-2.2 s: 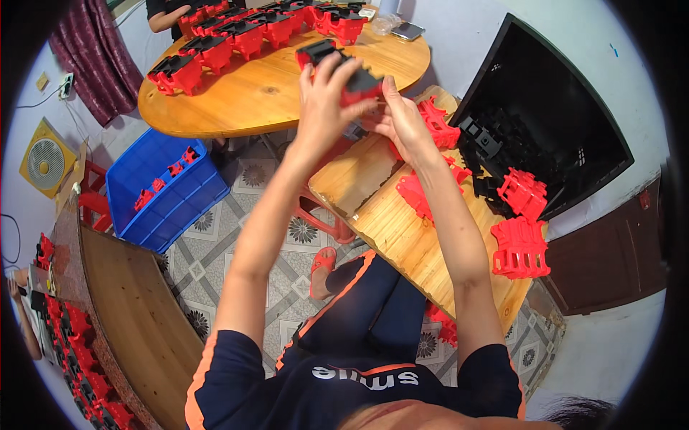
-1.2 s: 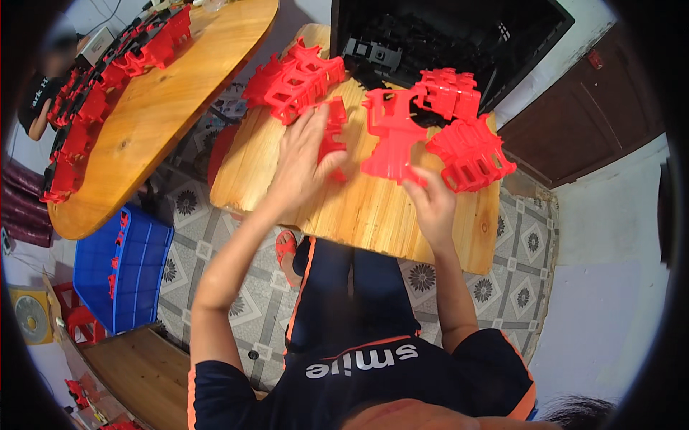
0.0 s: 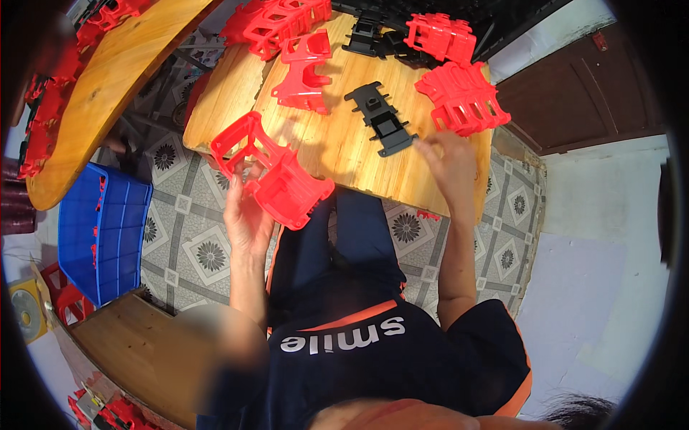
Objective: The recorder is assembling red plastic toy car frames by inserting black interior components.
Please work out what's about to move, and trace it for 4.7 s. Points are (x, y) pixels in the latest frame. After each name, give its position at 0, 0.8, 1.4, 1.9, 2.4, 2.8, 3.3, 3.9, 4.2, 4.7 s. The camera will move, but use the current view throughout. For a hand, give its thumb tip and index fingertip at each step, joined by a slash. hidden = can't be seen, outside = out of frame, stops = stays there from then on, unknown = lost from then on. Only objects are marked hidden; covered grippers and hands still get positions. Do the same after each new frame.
red toy car frame: (271, 172) (293, 177) (285, 191) (109, 56) (113, 15) (113, 15) hidden hidden hidden hidden
black toy car chassis: (380, 118) (319, 173) (285, 192) (105, 43) (105, 6) (105, 6) hidden hidden hidden hidden
red toy car frame: (304, 73) (304, 73) (304, 73) (304, 73) (316, 69) (289, 122) (259, 161) (276, 167) (277, 175) (298, 177)
black toy car chassis: hidden hidden hidden (375, 35) (375, 35) (374, 39) (361, 88) (332, 137) (293, 162) (299, 177)
left hand: (232, 177)/(243, 154) (275, 181)/(254, 145) (267, 178)/(232, 141) (72, 53)/(75, 59) outside/(111, 23) (280, 119)/(242, 103) (228, 162)/(218, 143) (266, 176)/(228, 143) (276, 186)/(236, 137) (301, 177)/(237, 139)
right hand: (419, 153)/(427, 140) (335, 195)/(354, 178) (313, 187)/(315, 130) (344, 144)/(353, 89) (313, 115)/(315, 91) (359, 35)/(362, 14) (392, 107)/(391, 90) (351, 156)/(354, 142) (313, 192)/(320, 177) (289, 153)/(291, 113)

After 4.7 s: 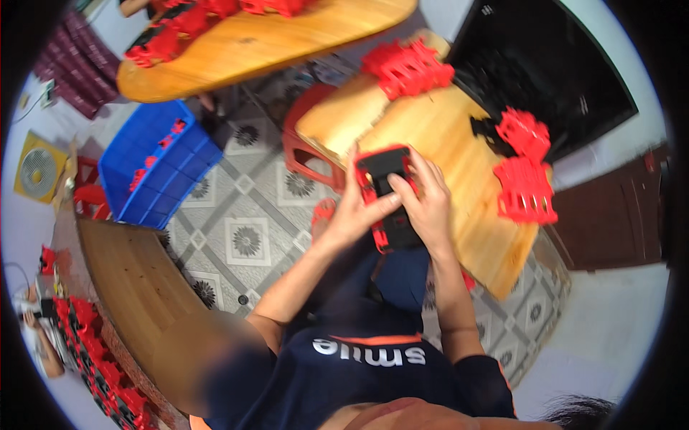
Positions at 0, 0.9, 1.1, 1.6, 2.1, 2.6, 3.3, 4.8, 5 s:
red toy car frame: (388, 199) (246, 11) (248, 9) (248, 9) (248, 9) hidden hidden hidden hidden
black toy car chassis: (392, 199) outside outside outside outside hidden hidden hidden hidden
red toy car frame: (416, 73) (416, 73) (416, 73) (428, 74) (472, 74) (373, 152) (372, 191) (394, 234) (391, 197)
black toy car chassis: hidden hidden (475, 115) (444, 155) (444, 155) (445, 154) (392, 191) (421, 163) (458, 178)
left hand: (398, 197)/(354, 147) outside/(197, 14) (368, 35)/(337, 1) (406, 98)/(418, 69) (411, 112)/(433, 83) (361, 150)/(343, 127) (374, 190)/(365, 146) (398, 209)/(380, 176) (382, 191)/(362, 160)
right hand: (395, 176)/(408, 147) (483, 121)/(486, 106) (476, 122)/(477, 109) (482, 165)/(489, 161) (468, 94)/(490, 83) (431, 137)/(444, 139) (398, 225)/(396, 211) (424, 180)/(431, 170) (437, 207)/(451, 194)

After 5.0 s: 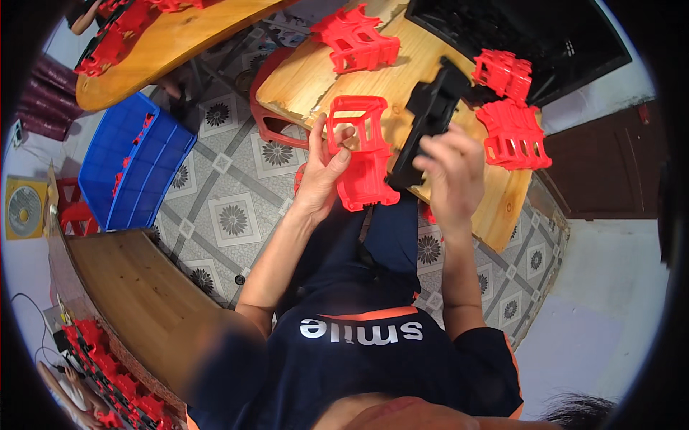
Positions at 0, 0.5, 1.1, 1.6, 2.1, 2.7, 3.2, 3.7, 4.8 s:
red toy car frame: (361, 153) (349, 155) (363, 163) (142, 43) (151, 11) hidden hidden hidden hidden
black toy car chassis: (428, 121) (374, 155) (367, 162) (135, 31) (140, 1) hidden hidden hidden hidden
red toy car frame: (344, 27) (344, 27) (344, 27) (344, 27) (344, 27) (377, 51) (375, 52) (340, 71) (356, 113)
red toy car frame: (364, 52) (364, 52) (364, 52) (364, 52) (368, 52) (465, 96) (409, 78) stops
left hand: (347, 147)/(326, 118) (352, 158)/(326, 110) (372, 167)/(318, 113) (126, 26)/(126, 23) (340, 36)/outside (373, 77)/(378, 49) (404, 80)/(347, 21) (302, 61)/(323, 60) (352, 107)/(323, 76)
right hand: (411, 157)/(422, 140) (373, 190)/(373, 175) (376, 130)/(377, 107) (344, 111)/(355, 79) (386, 59)/(381, 50) (470, 117)/(476, 120) (470, 4)/(461, 20) (486, 9)/(491, 8) (382, 97)/(388, 64)

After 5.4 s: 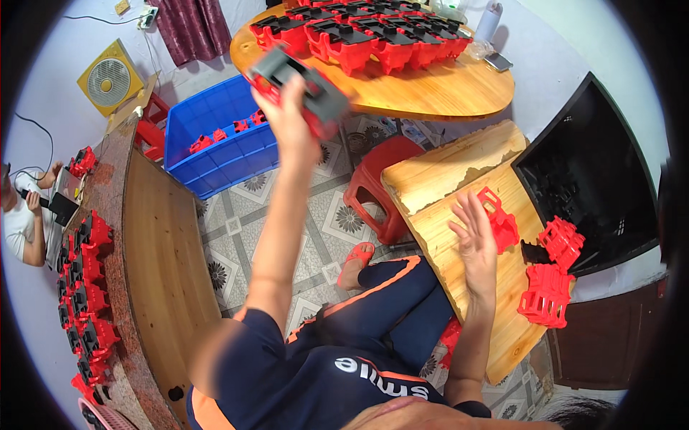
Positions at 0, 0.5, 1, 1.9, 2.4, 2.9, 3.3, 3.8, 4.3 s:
red toy car frame: (296, 97) (273, 45) (267, 43) (317, 51) hidden hidden hidden hidden hidden
black toy car chassis: (301, 84) (270, 33) (259, 29) (309, 37) hidden hidden hidden hidden hidden
red toy car frame: (497, 220) (497, 220) (491, 219) (407, 228) (407, 238) (413, 247) (417, 247) (433, 246) (225, 63)
black toy car chassis: (535, 253) (535, 253) (535, 253) (504, 248) (486, 254) (439, 250) (435, 246) (433, 245) (217, 51)
left hand: (301, 80)/(270, 70) (262, 27)/(262, 27) (251, 35)/(238, 41) (404, 198)/(415, 201) (398, 205)/(408, 205) (415, 215)/(429, 216) (427, 227)/(412, 203) (426, 286)/(408, 203) (228, 41)/(222, 44)
right hand: (465, 236)/(467, 196) (456, 293)/(460, 277) (505, 237)/(524, 226) (478, 267)/(482, 258) (477, 264)/(482, 254) (427, 285)/(429, 270) (421, 287)/(423, 272) (450, 223)/(456, 206) (466, 242)/(465, 231)

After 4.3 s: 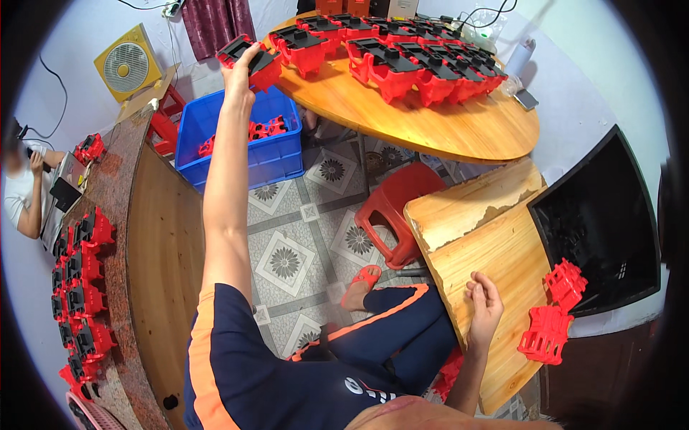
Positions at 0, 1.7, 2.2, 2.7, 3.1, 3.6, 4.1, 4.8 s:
red toy car frame: (545, 335) (545, 335) (545, 335) (545, 335) (524, 318) (518, 349) (495, 286) (465, 304)
red toy car frame: hidden hidden hidden hidden (531, 301) (502, 240) stops
red toy car frame: hidden hidden hidden hidden (535, 293) (518, 241) stops
left hand: (258, 45)/(251, 47) (315, 3)/(278, 3) (365, 69)/(374, 45) (365, 80)/(336, 55) (488, 333)/(514, 306) (494, 335)/(535, 311) (504, 308)/(501, 263) (471, 314)/(462, 273)
right hand: (480, 283)/(480, 270) (423, 13)/outside (409, 99)/(432, 77) (511, 254)/(541, 252) (539, 346)/(542, 340) (533, 364)/(532, 355) (575, 243)/(588, 237) (568, 312)/(574, 309)

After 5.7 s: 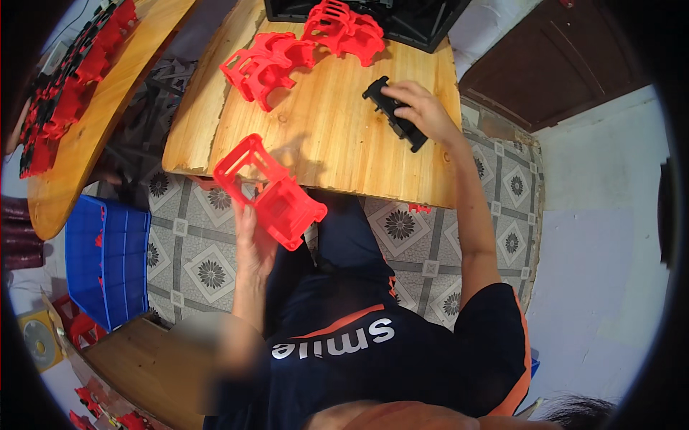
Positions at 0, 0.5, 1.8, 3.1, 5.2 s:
red toy car frame: (270, 192) (274, 177) (192, 156) hidden hidden
black toy car chassis: (396, 113) (363, 139) (179, 165) hidden hidden
red toy car frame: (256, 75) (256, 75) (256, 75) (259, 86) (248, 147)
red toy car frame: (280, 53) (280, 53) (280, 53) (270, 116) (258, 83)
left hand: (251, 206)/(240, 177) (257, 196)/(238, 165) (152, 183)/(133, 157) (267, 114)/(213, 63) (220, 126)/(219, 110)
right hand: (396, 111)/(386, 93) (374, 144)/(378, 133) (217, 184)/(228, 115) (270, 80)/(267, 76) (297, 156)/(266, 144)

